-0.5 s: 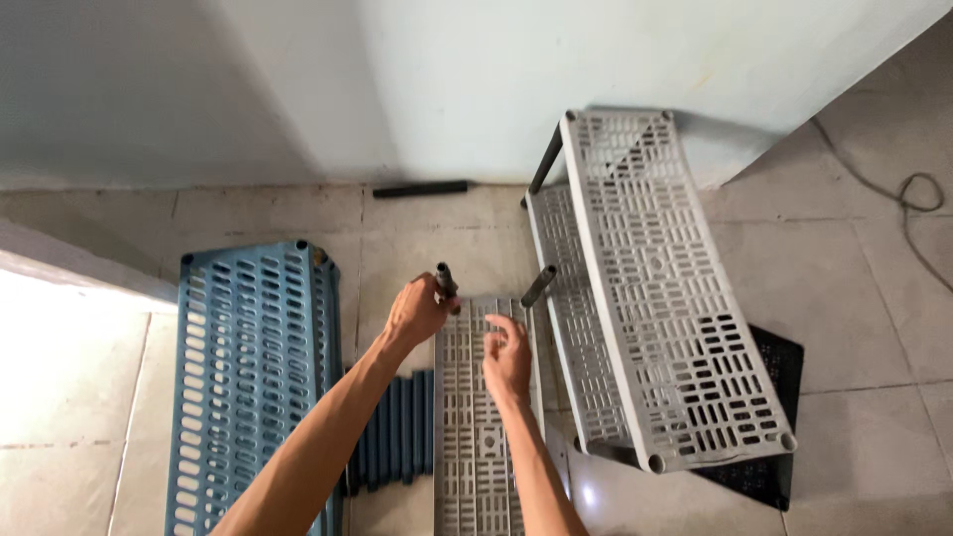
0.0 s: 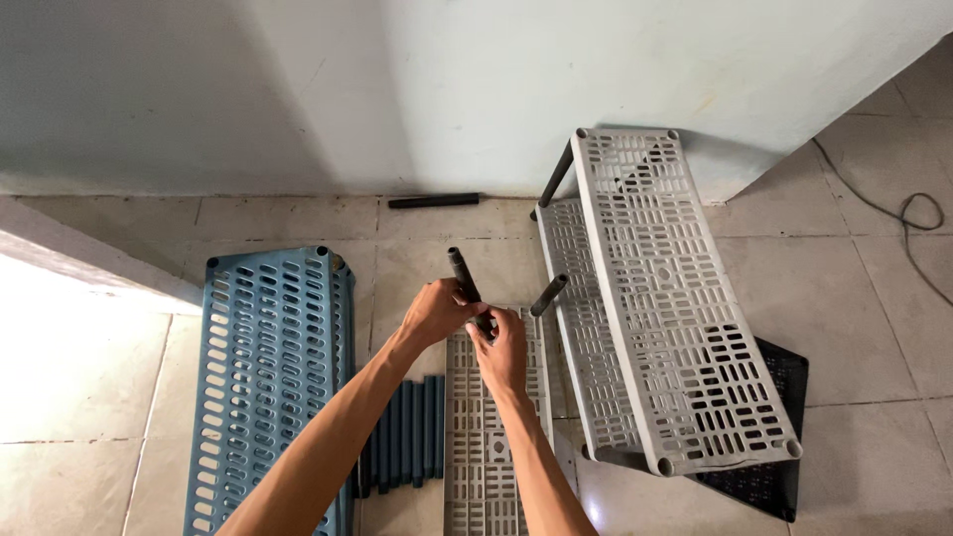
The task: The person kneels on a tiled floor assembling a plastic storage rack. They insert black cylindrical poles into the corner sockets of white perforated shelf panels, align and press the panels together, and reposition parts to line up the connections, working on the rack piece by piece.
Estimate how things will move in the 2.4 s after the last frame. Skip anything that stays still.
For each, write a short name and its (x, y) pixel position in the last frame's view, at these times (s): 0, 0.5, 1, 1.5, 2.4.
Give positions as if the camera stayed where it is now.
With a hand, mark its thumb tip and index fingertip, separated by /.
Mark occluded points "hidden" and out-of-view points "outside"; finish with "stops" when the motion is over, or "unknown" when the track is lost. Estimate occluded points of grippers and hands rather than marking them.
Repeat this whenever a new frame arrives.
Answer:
black cylindrical pole: (471, 290) (519, 302) (477, 287) (468, 290) (459, 288)
left hand: (481, 305)/(472, 299) (411, 306)/(411, 281) (404, 323)/(405, 299) stops
right hand: (469, 325)/(485, 311) (483, 310)/(490, 306) (458, 298)/(467, 288) (456, 301)/(461, 295) (439, 295)/(459, 292)

